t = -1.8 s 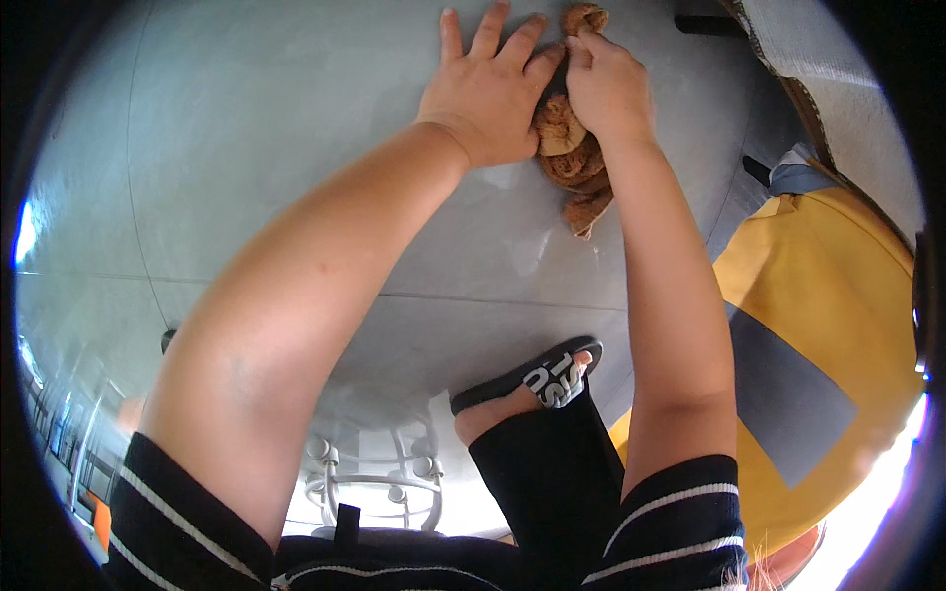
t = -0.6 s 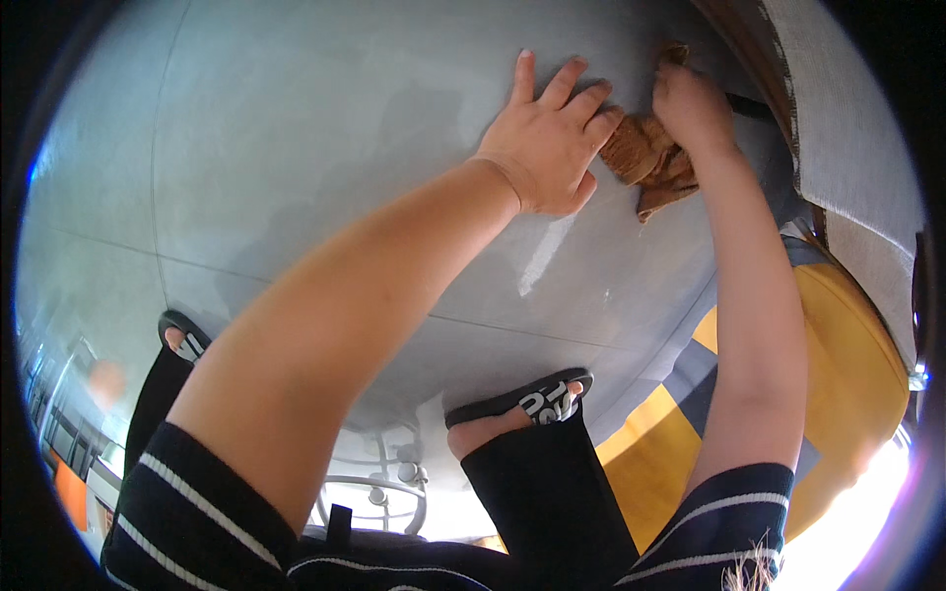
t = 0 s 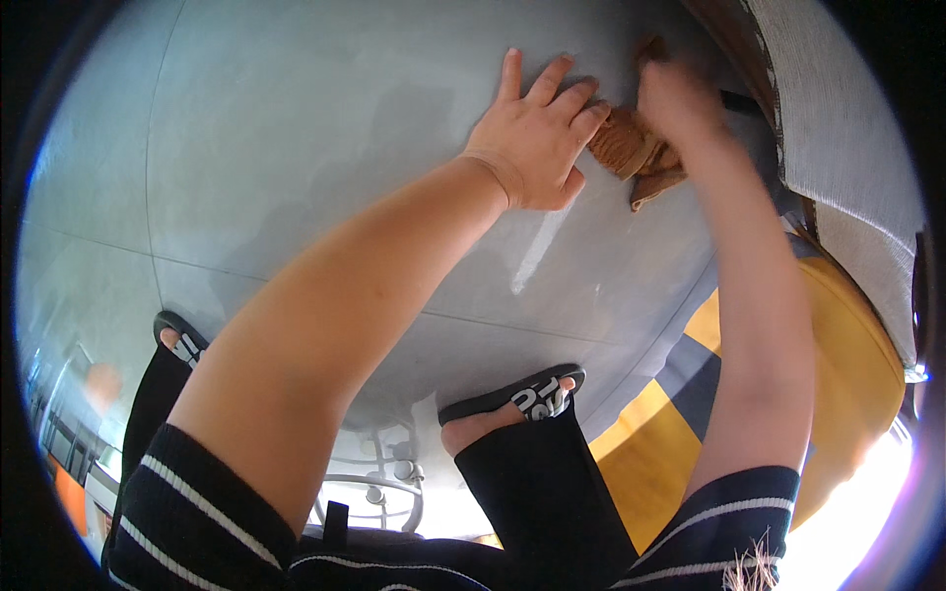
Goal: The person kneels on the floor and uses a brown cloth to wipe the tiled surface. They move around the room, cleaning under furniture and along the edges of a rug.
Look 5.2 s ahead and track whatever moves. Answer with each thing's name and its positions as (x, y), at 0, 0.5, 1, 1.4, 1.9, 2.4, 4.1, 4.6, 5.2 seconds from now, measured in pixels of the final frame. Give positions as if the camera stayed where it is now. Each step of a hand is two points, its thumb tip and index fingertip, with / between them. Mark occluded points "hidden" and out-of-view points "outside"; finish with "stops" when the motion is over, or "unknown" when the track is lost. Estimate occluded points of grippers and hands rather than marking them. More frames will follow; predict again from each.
brown cloth: (637, 140) (617, 182) (632, 180) (635, 156) (627, 148) (636, 145) (627, 135) (633, 137) (647, 141)
left hand: (568, 156)/(610, 105) (582, 168)/(585, 128) (587, 170)/(580, 125) (595, 177)/(588, 127) (585, 167)/(584, 125) (581, 162)/(588, 124) (578, 170)/(586, 120) (588, 174)/(592, 124) (591, 175)/(596, 123)
right hand: (660, 74)/(660, 66) (634, 117)/(633, 109) (704, 127)/(730, 124) (656, 52)/(680, 39) (620, 57)/(642, 31) (657, 64)/(671, 49) (676, 84)/(691, 68) (689, 94)/(703, 69) (687, 94)/(694, 71)

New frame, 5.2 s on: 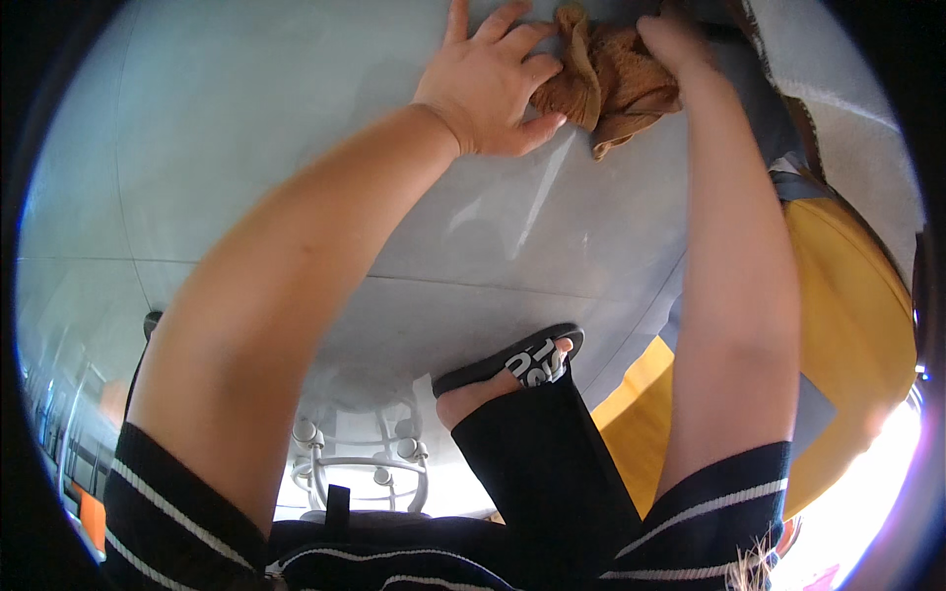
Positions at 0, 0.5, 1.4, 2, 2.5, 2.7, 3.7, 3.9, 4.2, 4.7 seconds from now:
brown cloth: (615, 81) (601, 96) (614, 71) (583, 79) (603, 86) (613, 86) (549, 106) (525, 151) (527, 120) (545, 94)
left hand: (551, 113)/(549, 61) (545, 116)/(542, 62) (557, 119)/(557, 67) (524, 115)/(532, 70) (542, 118)/(538, 62) (544, 127)/(540, 71) (528, 118)/(536, 75) (688, 122)/(694, 76) outside outside/(675, 5)
right hand: (649, 27)/(656, 7) (639, 47)/(662, 10) (657, 18)/(672, 4) (590, 2)/outside (654, 26)/(660, 33) (656, 14)/(664, 21) (582, 64)/(600, 24) (572, 88)/(588, 45) (588, 52)/(603, 26) (612, 8)/outside

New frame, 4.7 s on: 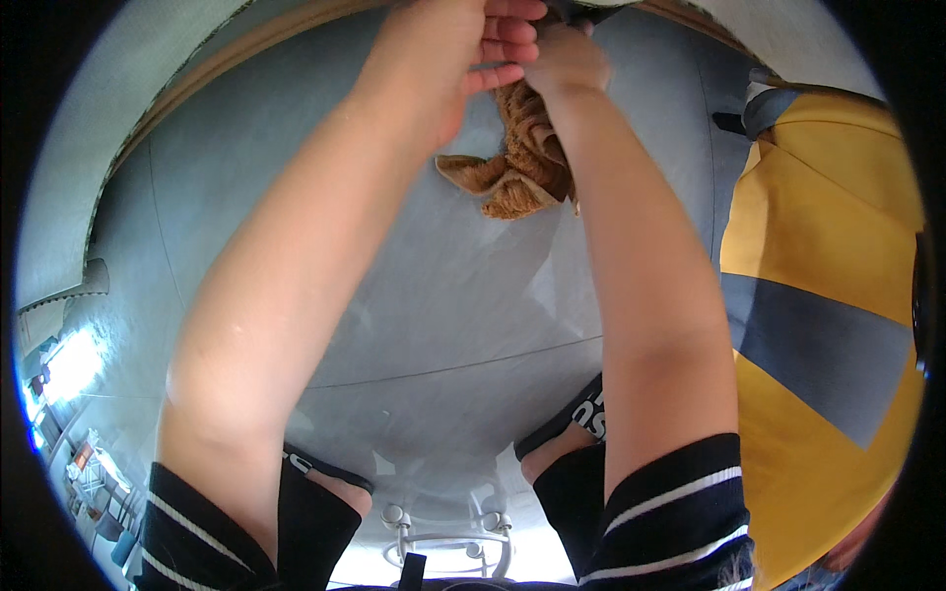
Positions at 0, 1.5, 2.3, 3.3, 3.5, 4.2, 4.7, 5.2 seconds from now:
brown cloth: (520, 151) (494, 155) (603, 227) (704, 200) (702, 155) (671, 81) (695, 87) (630, 183)
left hand: outside/(523, 13) (451, 116)/(447, 113) (371, 213)/(344, 153) (530, 256)/(536, 169) (541, 262)/(550, 171) (543, 256)/(555, 167) (549, 262)/(560, 171) (533, 261)/(545, 163)
right hand: (529, 43)/(541, 26) (486, 39)/(492, 27) (589, 267)/(582, 221) (718, 173)/(733, 167) (720, 132)/(732, 131) (688, 82)/(696, 55) (684, 69)/(689, 60) (628, 258)/(627, 224)

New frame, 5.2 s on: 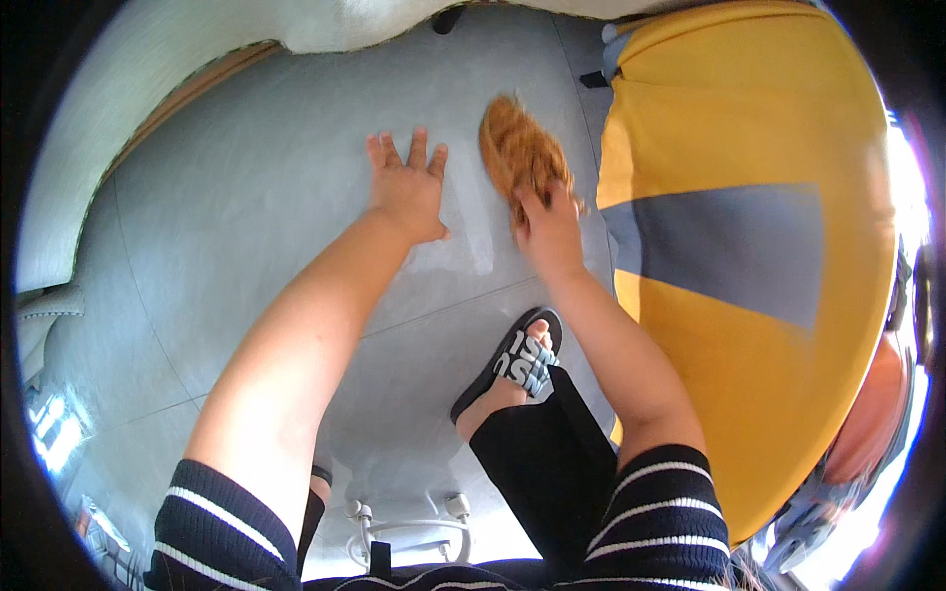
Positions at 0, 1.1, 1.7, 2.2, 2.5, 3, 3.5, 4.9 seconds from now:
brown cloth: (523, 155) (572, 289) (512, 236) (588, 370) (477, 363) (588, 403) (588, 412) (566, 353)
left hand: (440, 233)/(441, 149) (423, 296)/(442, 200) (424, 294)/(449, 198) (427, 283)/(455, 201) (423, 280)/(449, 195) (423, 269)/(454, 189) (434, 277)/(463, 198) (397, 309)/(415, 242)
right hand: (531, 222)/(525, 191) (576, 281)/(585, 272) (482, 262)/(479, 226) (586, 365)/(604, 370) (449, 372)/(462, 353) (584, 391)/(601, 396) (576, 410)/(599, 403) (568, 376)/(582, 362)

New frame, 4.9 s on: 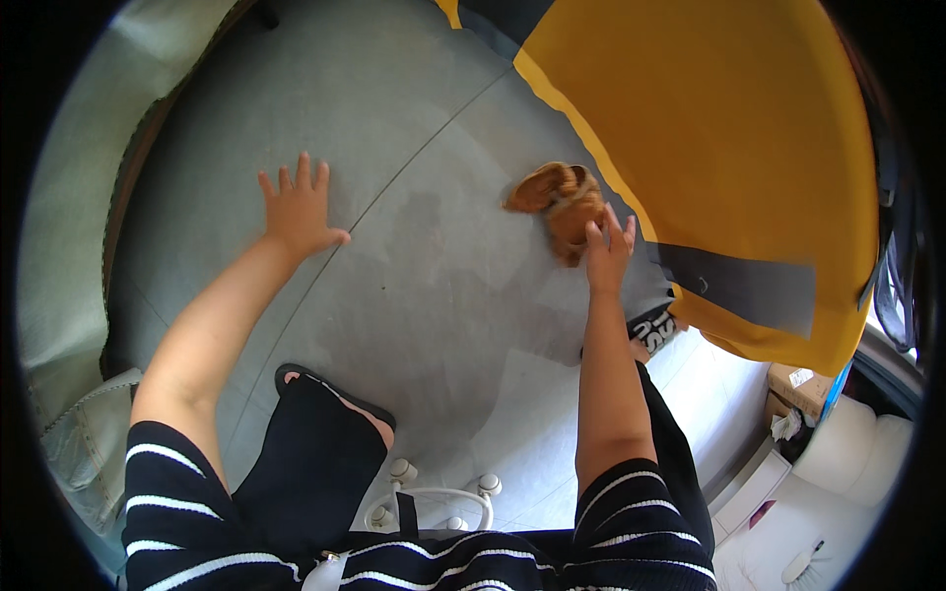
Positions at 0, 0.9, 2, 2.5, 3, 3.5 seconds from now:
brown cloth: (563, 204) (560, 128) (276, 210) (430, 61) (221, 172) (250, 91)
left hand: (340, 238)/(320, 167) (329, 273)/(292, 211) (271, 315)/(233, 271) (277, 308)/(239, 266) (276, 306)/(241, 266) (283, 302)/(246, 261)
right hand: (580, 229)/(589, 207) (538, 132)/(566, 124) (297, 216)/(279, 199) (443, 90)/(445, 63) (251, 188)/(233, 185) (239, 124)/(238, 98)

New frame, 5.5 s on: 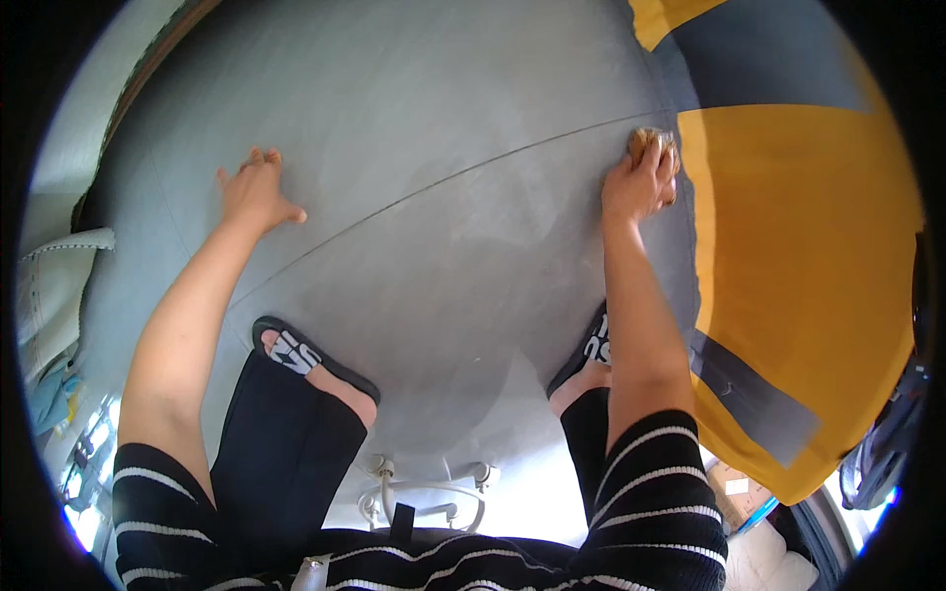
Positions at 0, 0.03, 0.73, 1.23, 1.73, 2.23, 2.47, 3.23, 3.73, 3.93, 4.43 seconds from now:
brown cloth: (650, 154) (649, 150) (665, 196) (440, 369) (439, 342) (652, 301) (463, 266) (246, 126) (333, 150) (251, 122) (349, 362)
left hand: (291, 221)/(270, 155) (292, 219)/(272, 153) (289, 207)/(265, 137) (284, 218)/(271, 156) (191, 380)/(175, 306) (247, 367)/(233, 318) (267, 335)/(245, 286) (244, 348)/(210, 303) (241, 356)/(213, 320) (238, 350)/(210, 315) (229, 355)/(223, 341)
right hand: (598, 157)/(609, 125) (600, 152)/(614, 121) (650, 217)/(672, 191) (457, 377)/(444, 371) (430, 365)/(428, 340) (641, 297)/(653, 289) (462, 293)/(454, 270) (266, 158)/(247, 140) (347, 164)/(340, 142) (263, 148)/(245, 133) (361, 384)/(349, 380)

